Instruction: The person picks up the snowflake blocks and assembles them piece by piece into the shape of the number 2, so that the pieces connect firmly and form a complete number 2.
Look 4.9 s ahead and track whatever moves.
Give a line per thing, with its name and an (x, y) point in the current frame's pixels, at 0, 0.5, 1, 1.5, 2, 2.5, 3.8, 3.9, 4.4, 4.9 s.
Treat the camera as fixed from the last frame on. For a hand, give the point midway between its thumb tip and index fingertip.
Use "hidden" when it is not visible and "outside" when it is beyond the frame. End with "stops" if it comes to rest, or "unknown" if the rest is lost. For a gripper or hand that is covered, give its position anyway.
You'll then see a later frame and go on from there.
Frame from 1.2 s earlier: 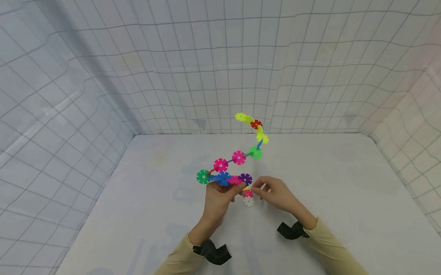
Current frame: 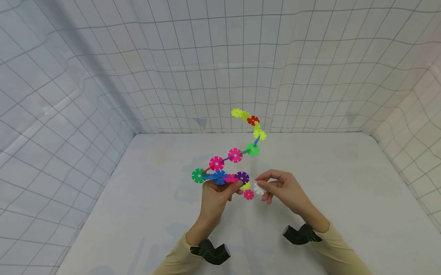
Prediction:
left hand: (233, 181) (234, 182) (235, 183) (235, 183) (237, 184) stops

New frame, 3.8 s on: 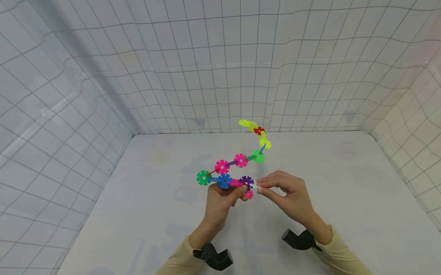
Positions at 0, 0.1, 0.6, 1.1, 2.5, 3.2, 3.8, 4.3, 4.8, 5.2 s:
multicolored snowflake block chain: (240, 160) (240, 160) (241, 160) (240, 158) (235, 156) (234, 156) (230, 154) (230, 155) (233, 156) (236, 157)
white snowflake block: (255, 186) (255, 186) (257, 185) (254, 185) (251, 181) (250, 180) (247, 178) (247, 179) (250, 181) (251, 183)
pink snowflake block: (249, 195) (249, 195) (249, 195) (249, 195) (249, 195) (250, 200) (256, 185) (265, 181) (265, 183) (264, 185)
left hand: (238, 186) (238, 186) (239, 186) (238, 184) (233, 182) (231, 180) (229, 180) (229, 181) (231, 181) (233, 183)
right hand: (251, 189) (251, 189) (254, 188) (253, 188) (243, 196) (244, 198) (249, 182) (259, 181) (259, 184) (258, 187)

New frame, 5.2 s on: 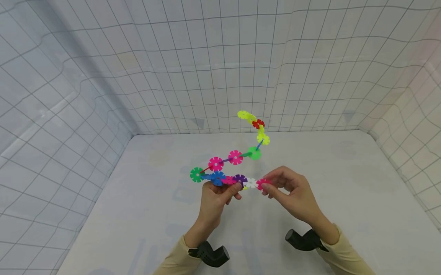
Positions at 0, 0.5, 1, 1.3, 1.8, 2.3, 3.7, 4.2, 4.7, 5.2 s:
multicolored snowflake block chain: (235, 157) (236, 160) (238, 160) (236, 158) (228, 165) (224, 164) (212, 158) stops
white snowflake block: (251, 183) (252, 184) (253, 182) (252, 182) (246, 189) (242, 187) (228, 180) stops
pink snowflake block: (263, 184) (261, 186) (262, 183) (262, 184) (255, 188) (251, 187) (239, 180) stops
yellow snowflake block: (245, 188) (245, 188) (245, 188) (245, 188) (245, 188) (245, 188) (247, 185) (253, 186) (253, 178) (252, 179)
left hand: (232, 183) (234, 184) (237, 184) (239, 185) (243, 188) (239, 185) (228, 183) stops
right hand: (257, 186) (256, 187) (257, 184) (257, 184) (251, 189) (247, 188) (239, 186) (243, 184) (246, 175) (249, 181)

